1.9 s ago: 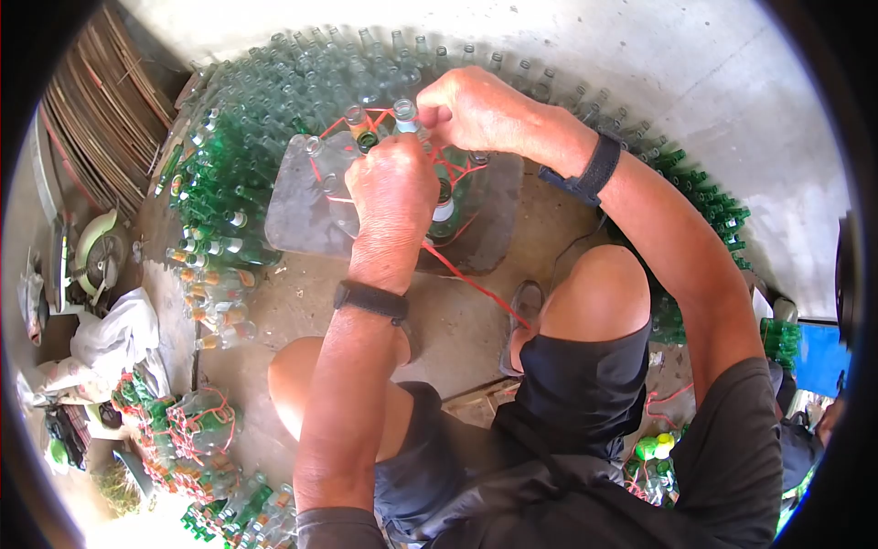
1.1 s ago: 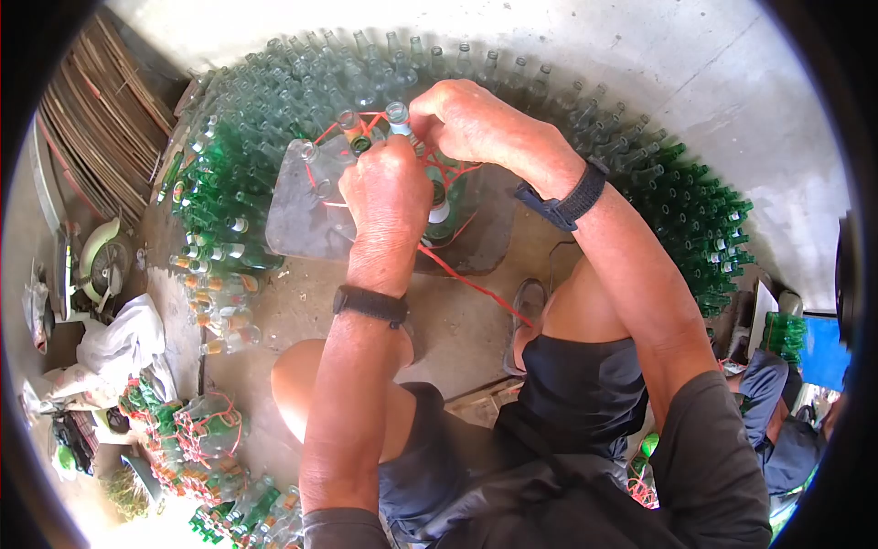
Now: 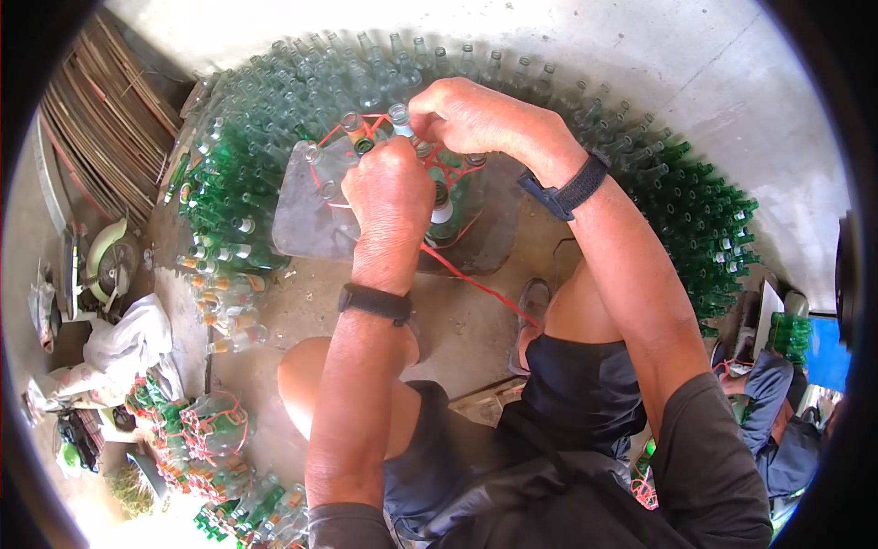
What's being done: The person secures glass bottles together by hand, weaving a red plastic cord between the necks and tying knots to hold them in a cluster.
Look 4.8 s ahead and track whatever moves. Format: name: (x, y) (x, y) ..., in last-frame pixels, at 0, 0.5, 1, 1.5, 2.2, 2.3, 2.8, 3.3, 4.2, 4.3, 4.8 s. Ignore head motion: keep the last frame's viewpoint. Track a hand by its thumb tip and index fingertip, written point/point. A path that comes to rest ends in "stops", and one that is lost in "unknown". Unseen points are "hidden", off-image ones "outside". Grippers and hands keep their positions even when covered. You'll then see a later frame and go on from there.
tied cluster of glass bottles: (406, 172) (406, 171) (404, 170) (405, 174) (402, 179) (401, 180) (397, 182) (396, 180) (398, 184) stops
red plastic cord: (435, 162) (435, 160) (432, 160) (432, 164) (416, 187) (412, 189) (408, 194) (408, 187) (406, 190) stops
left hand: (411, 150)/(404, 160) (407, 150)/(402, 154) (401, 149)/(396, 153) (397, 152)/(391, 158) (391, 162)/(388, 164) (388, 164)/(380, 168) (389, 212)/(376, 214) (381, 215)/(372, 215) (378, 173)/(375, 172) (378, 170)/(378, 165) (365, 185)/(366, 181)
right hand: (430, 131)/(423, 132) (431, 131)/(416, 128) (421, 128)/(416, 129) (415, 127)/(408, 128) (427, 151)/(421, 140) (423, 153)/(423, 145) (422, 147)/(426, 142) (421, 152)/(416, 135) (428, 212)/(425, 158) (427, 212)/(425, 158) (430, 205)/(426, 157)

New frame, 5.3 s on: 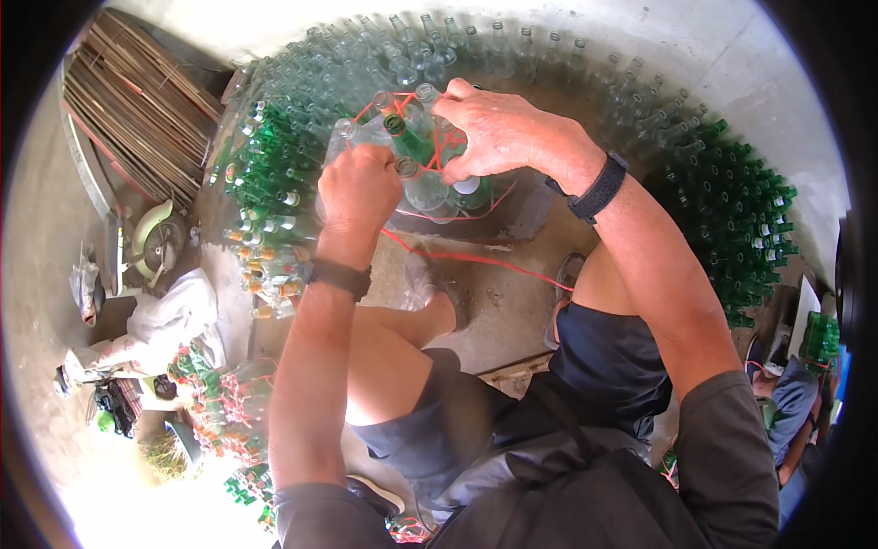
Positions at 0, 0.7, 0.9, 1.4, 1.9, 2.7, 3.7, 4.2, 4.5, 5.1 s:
tied cluster of glass bottles: (424, 156) (419, 158) (421, 160) (425, 161) (418, 168) (414, 174) (415, 165) (418, 166) (414, 167) (411, 169)
red plastic cord: (435, 161) (434, 160) (438, 162) (429, 179) (427, 189) (421, 192) (424, 188) (425, 185) stops
left hand: (387, 163)/(386, 167) (386, 177)/(392, 174) (392, 177)/(390, 175) (427, 189)/(427, 186) (429, 207)/(428, 205) (425, 191)/(426, 210) (428, 192)/(433, 218) (429, 191)/(435, 223) (425, 191)/(434, 218) (433, 188)/(442, 203)
right hand: (455, 174)/(461, 132) (458, 168)/(444, 111) (467, 162)/(446, 108) (487, 133)/(438, 111) (473, 131)/(431, 124) (433, 176)/(428, 186) (433, 175)/(434, 174) (438, 159)/(431, 157) (436, 131)/(430, 127) (430, 130)/(425, 110)

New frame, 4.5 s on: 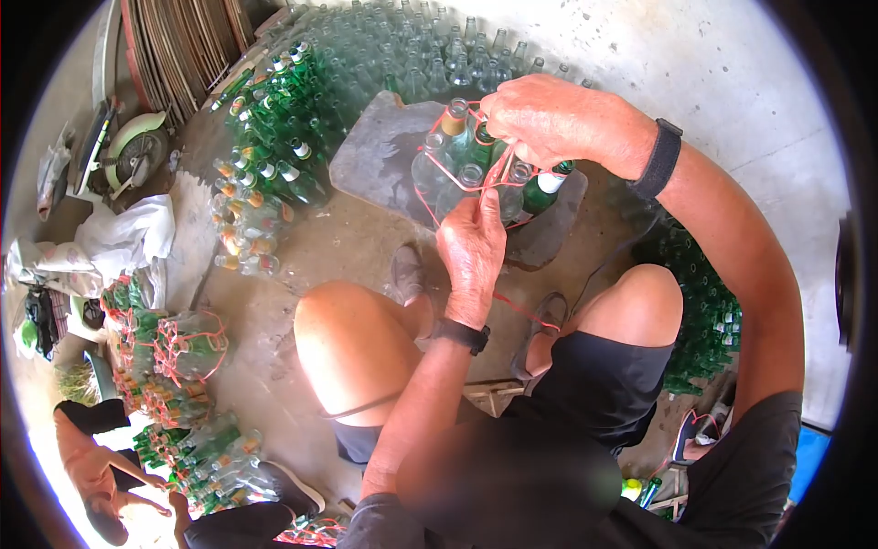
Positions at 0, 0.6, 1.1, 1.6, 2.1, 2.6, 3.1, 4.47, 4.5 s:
left hand: (491, 189)/(482, 218) (501, 189)/(496, 206) (492, 191)/(495, 208) (491, 200)/(495, 216) (498, 206)/(499, 220) (501, 206)/(502, 226) (492, 228)/(496, 239) (475, 223)/(472, 234) (474, 221)/(471, 231)
right hand: (528, 139)/(527, 133) (526, 135)/(536, 117) (492, 116)/(500, 111) (481, 114)/(484, 120) (477, 112)/(473, 113) (477, 106)/(475, 107) (479, 116)/(485, 115) (502, 179)/(510, 173) (502, 179)/(510, 172)

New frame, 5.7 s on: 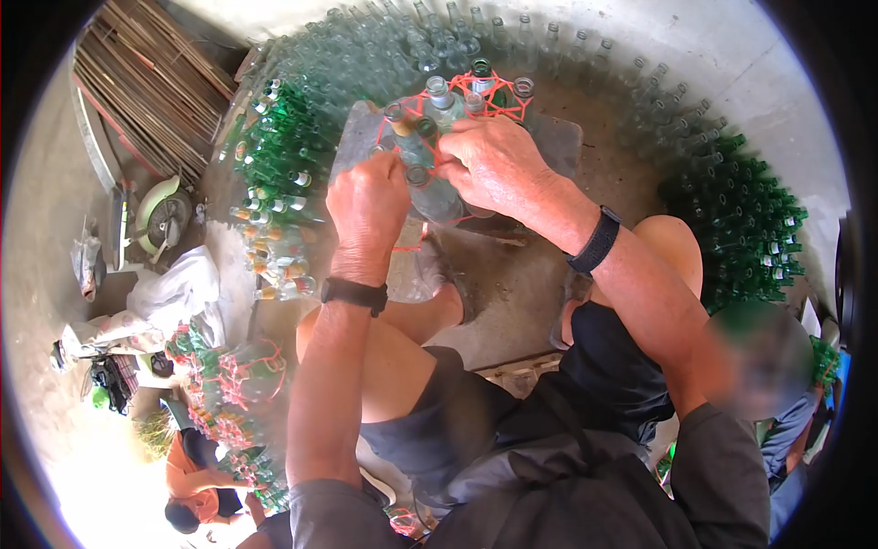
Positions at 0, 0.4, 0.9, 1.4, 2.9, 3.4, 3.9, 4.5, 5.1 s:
tied cluster of glass bottles: (453, 145) (453, 145) (452, 149) (455, 145) (446, 157) (436, 161) (442, 155) stops
red plastic cord: (435, 162) (436, 162) (447, 163) (475, 153) (447, 179) (444, 178) (452, 172) (455, 171) (454, 155)
left hand: (398, 165)/(395, 164) (392, 177)/(395, 177) (410, 183)/(406, 180) (449, 190)/(449, 185) (447, 177)/(445, 191) (450, 178)/(447, 199) (452, 180)/(450, 200) (454, 180)/(455, 194) (449, 180)/(451, 184)
right hand: (444, 170)/(454, 162) (451, 169)/(460, 160) (472, 155)/(471, 157) (502, 147)/(497, 139) (464, 173)/(456, 181) (464, 168)/(458, 176) (467, 149)/(464, 146) (456, 153)/(468, 145) (453, 110)/(460, 103)

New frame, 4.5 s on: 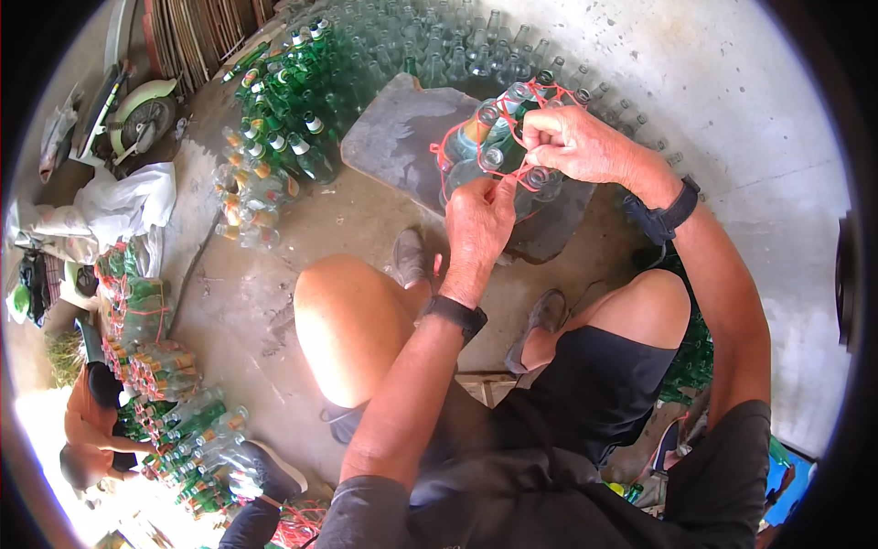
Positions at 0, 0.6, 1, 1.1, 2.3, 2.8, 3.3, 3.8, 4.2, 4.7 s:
tied cluster of glass bottles: (509, 151) (510, 150) (510, 150) (510, 149) (509, 153) (515, 150) (527, 152) (543, 150) stops
red plastic cord: (519, 172) (525, 157) (525, 150) (525, 149) (519, 153) (513, 159) (511, 162) (516, 160) (510, 163) (521, 166)
left hand: (511, 179)/(499, 193) (509, 178)/(502, 182) (508, 178)/(504, 185) (507, 178)/(505, 184) (501, 195)/(501, 198) (494, 196)/(494, 202) (490, 190)/(484, 194) (500, 141)/(494, 139) (480, 140)/(476, 136) (484, 148)/(481, 145)
right hand: (534, 157)/(548, 155) (545, 120)/(553, 118) (530, 110)/(531, 111) (526, 109)/(524, 109) (535, 119)/(515, 127) (527, 170)/(536, 144) (519, 175)/(526, 158) (520, 181)/(530, 168) (525, 181)/(534, 166) (538, 180)/(545, 172)

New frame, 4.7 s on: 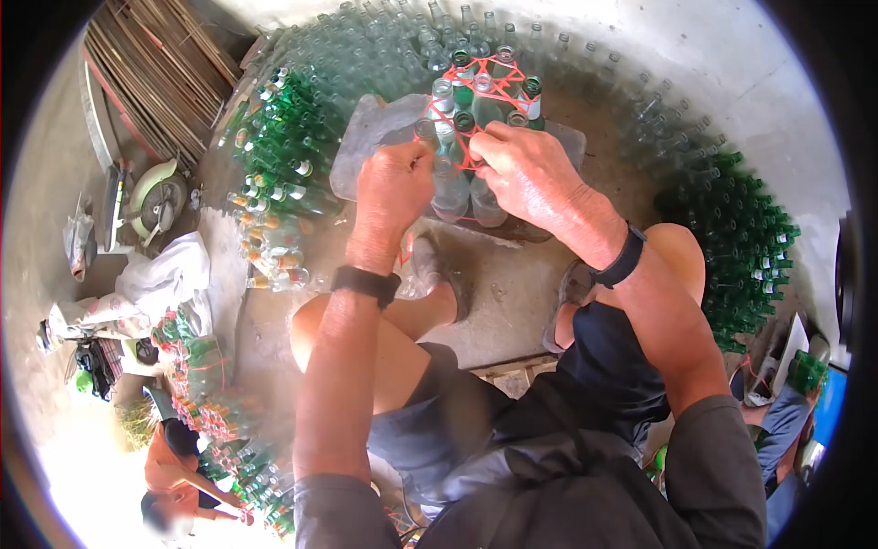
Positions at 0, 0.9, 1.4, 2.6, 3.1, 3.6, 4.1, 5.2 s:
red plastic cord: (465, 159) (502, 144) (486, 169) (488, 163) (491, 162) (492, 154) (493, 143) (490, 144)
left hand: (425, 155)/(425, 151) (469, 181)/(467, 182) (479, 173)/(483, 175) (488, 153)/(488, 169) (485, 158)/(484, 161) (477, 165)/(483, 163) (470, 166)/(480, 171) (476, 162)/(480, 183)
right hand: (484, 168)/(486, 159) (533, 150)/(527, 142) (499, 143)/(487, 143) (503, 140)/(504, 137) (501, 133)/(508, 127) (507, 124)/(512, 116) (504, 106)/(512, 101) (502, 107)/(492, 117)

